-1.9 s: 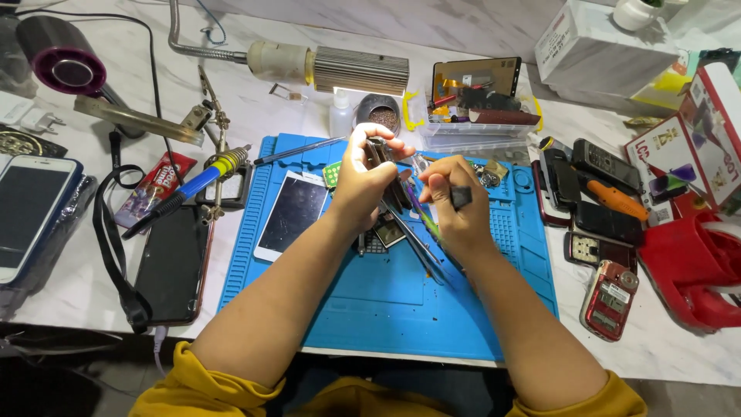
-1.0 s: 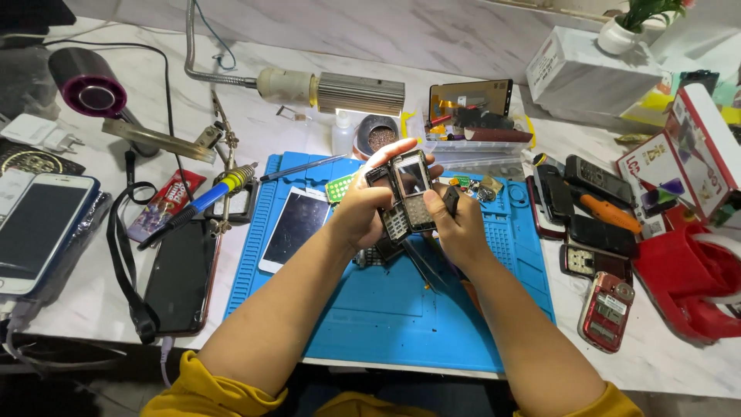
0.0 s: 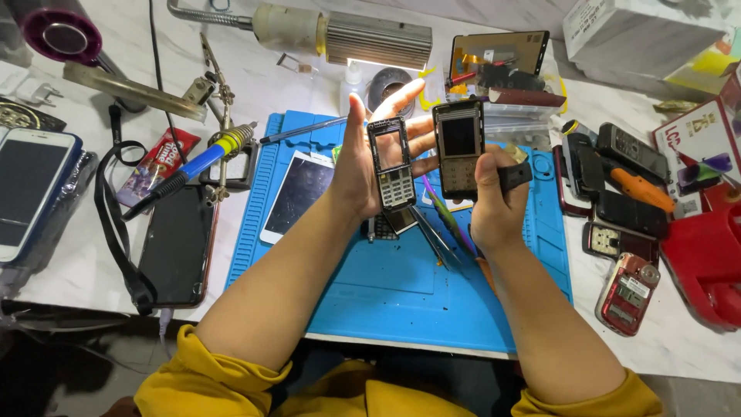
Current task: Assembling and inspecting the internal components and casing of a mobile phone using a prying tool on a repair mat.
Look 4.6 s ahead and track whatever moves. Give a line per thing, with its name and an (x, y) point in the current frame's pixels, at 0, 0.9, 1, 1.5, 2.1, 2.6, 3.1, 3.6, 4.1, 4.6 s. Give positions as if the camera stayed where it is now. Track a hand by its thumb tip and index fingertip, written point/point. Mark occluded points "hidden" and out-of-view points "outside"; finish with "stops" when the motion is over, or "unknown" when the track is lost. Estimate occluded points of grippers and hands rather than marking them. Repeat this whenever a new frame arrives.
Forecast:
phone inner body with screen: (461, 149) (464, 147) (466, 146) (463, 147) (453, 148) (439, 156) (435, 157) (441, 167) (439, 169) (437, 171)
phone front casing with keypad: (393, 164) (427, 236) stops
black-handled prying blade: (512, 176) (515, 174) (518, 174) (515, 171) (493, 167) (473, 171) (537, 171) (532, 174) (531, 174) (530, 159)
left hand: (346, 96)/(424, 82) (432, 194)/(470, 151) (439, 193)/(474, 158) (438, 135)/(452, 124) (436, 136)/(447, 140) (431, 128)/(436, 146) (436, 121)/(437, 142) (444, 132)/(438, 158) (442, 133)/(441, 158) (442, 134)/(444, 156)
right hand: (496, 158)/(468, 166) (497, 156)/(468, 164) (496, 155)/(466, 164) (492, 152)/(459, 164) (471, 151)/(448, 177) (448, 158)/(442, 197) (560, 153)/(497, 154) (532, 159)/(517, 151) (510, 164)/(510, 149) (536, 147)/(518, 140)

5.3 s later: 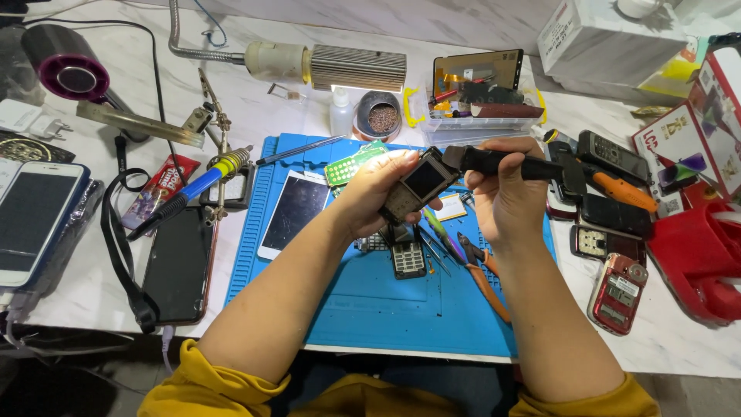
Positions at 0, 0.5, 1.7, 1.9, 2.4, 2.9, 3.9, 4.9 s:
phone inner body with screen: (419, 185) (426, 202) (425, 183) (423, 181) (422, 182) (422, 180) stops
black-handled prying blade: (505, 164) (510, 161) (517, 171) (507, 173) (507, 164) (508, 159) (493, 171) (481, 179)
left hand: (419, 150)/(423, 170) (429, 169)/(427, 192) (428, 158)/(415, 181) (425, 154)/(413, 177) (424, 152)/(417, 177) (423, 151)/(416, 175) (422, 146)/(409, 170) (427, 156)/(413, 176)
right hand: (520, 153)/(496, 148) (550, 145)/(513, 147) (498, 163)/(504, 158) (479, 161)/(491, 156) (490, 155)/(492, 151) (492, 152)/(493, 146) (462, 159)/(473, 150) (448, 166)/(453, 162)

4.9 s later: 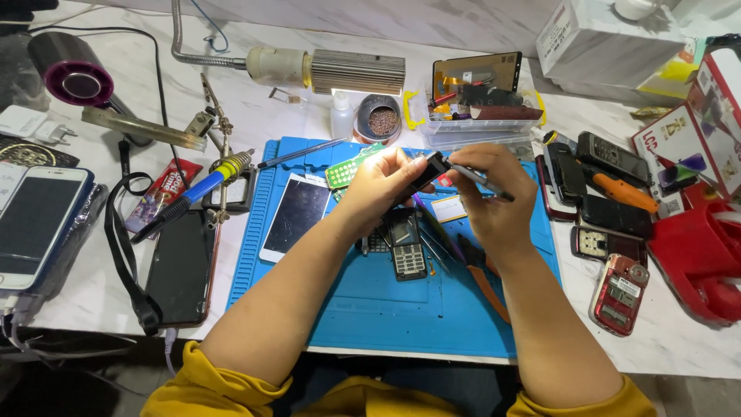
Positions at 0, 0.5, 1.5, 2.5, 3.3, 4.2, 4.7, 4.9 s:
phone inner body with screen: (421, 177) (421, 179) (421, 178) (421, 180) (415, 170) (408, 176) stops
black-handled prying blade: (479, 180) (491, 159) (464, 186) (518, 146) (495, 170) (487, 165) (486, 168) (484, 172)
left hand: (425, 158)/(412, 177) (426, 156)/(414, 177) (427, 157)/(415, 178) (420, 151)/(418, 170) (425, 161)/(417, 146) (393, 134)/(415, 153) stops
right hand: (447, 167)/(452, 163) (453, 164)/(455, 160) (439, 169)/(449, 171) (501, 143)/(493, 144) (462, 155)/(464, 154) (459, 155)/(460, 153) (457, 159)/(458, 154) (455, 160)/(455, 158)

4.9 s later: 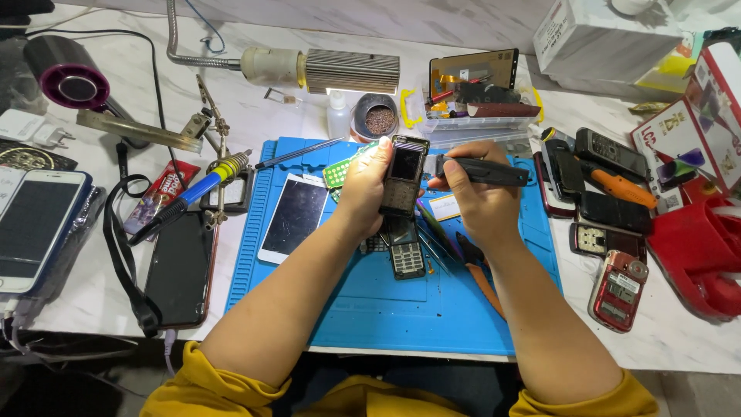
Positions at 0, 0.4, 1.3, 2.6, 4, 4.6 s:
phone inner body with screen: (403, 177) (408, 174) (401, 178) (410, 183) (387, 173) (386, 171)
black-handled prying blade: (479, 171) (480, 172) (481, 165) (491, 164) (451, 189) (456, 186)
left hand: (388, 137)/(409, 153) (392, 139)/(414, 154) (389, 136)/(409, 152) (401, 139)/(426, 156) (371, 141)/(411, 151) (372, 134)/(411, 148)
right hand: (450, 159)/(451, 158) (452, 158)/(451, 156) (456, 156)/(457, 152) (469, 148)/(467, 153) (423, 179)/(423, 177) (427, 173)/(425, 173)

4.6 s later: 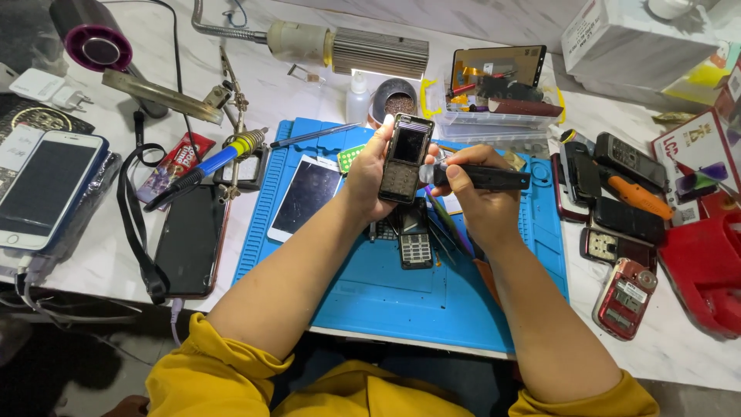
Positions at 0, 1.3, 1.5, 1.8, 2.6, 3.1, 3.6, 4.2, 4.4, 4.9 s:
phone inner body with screen: (405, 158) (405, 158) (401, 159) (413, 158) (415, 164) (419, 160) (431, 159) (432, 173) (435, 166) (424, 158)
black-handled prying blade: (477, 177) (452, 195) (455, 188) (479, 169) (493, 176) (487, 175) (494, 170) (500, 171) (495, 176) (492, 180)
left hand: (394, 119)/(432, 136) (404, 122)/(423, 133) (404, 120)/(413, 120) (402, 125)/(418, 123) (403, 127)/(423, 124) (403, 123)/(424, 118) (418, 147)/(442, 114) (442, 147)/(443, 132) (438, 143)/(432, 138) (427, 131)/(414, 131)
right hand: (449, 162)/(446, 162) (419, 179)/(425, 171) (429, 176)/(432, 168) (451, 154)/(459, 146) (464, 157)/(471, 147) (454, 160)/(460, 150) (463, 155)/(464, 145) (469, 154)/(464, 143) (474, 151)/(472, 142) (462, 155)/(468, 148)

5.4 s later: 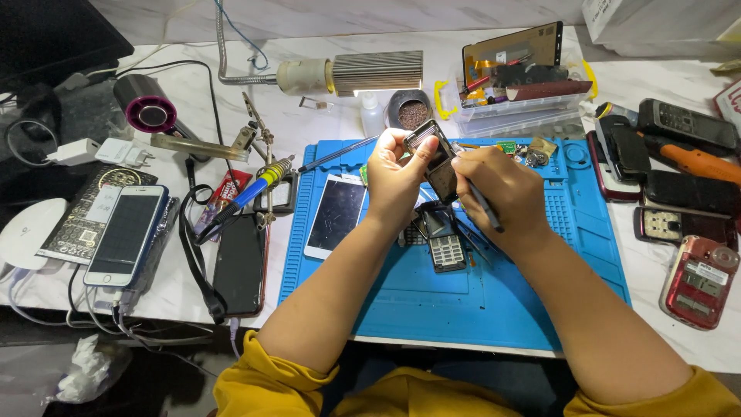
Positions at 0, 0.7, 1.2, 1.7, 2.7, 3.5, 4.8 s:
phone inner body with screen: (438, 162) (440, 164) (440, 165) (440, 165) (427, 183) (419, 179) (415, 178)
black-handled prying blade: (482, 203) (505, 173) (512, 168) (503, 187) (497, 177) (483, 184) (481, 181)
left hand: (435, 138)/(424, 141) (433, 135)/(427, 137) (431, 137)/(429, 136) (434, 140)/(432, 136) (432, 140)/(443, 143) (407, 138)/(418, 143) (410, 136)/(421, 140)
right hand: (458, 172)/(454, 172) (471, 159)/(473, 151) (474, 155)/(475, 146) (460, 172)/(464, 164) (452, 187)/(453, 184) (445, 183)/(445, 175) (437, 188)/(437, 182)

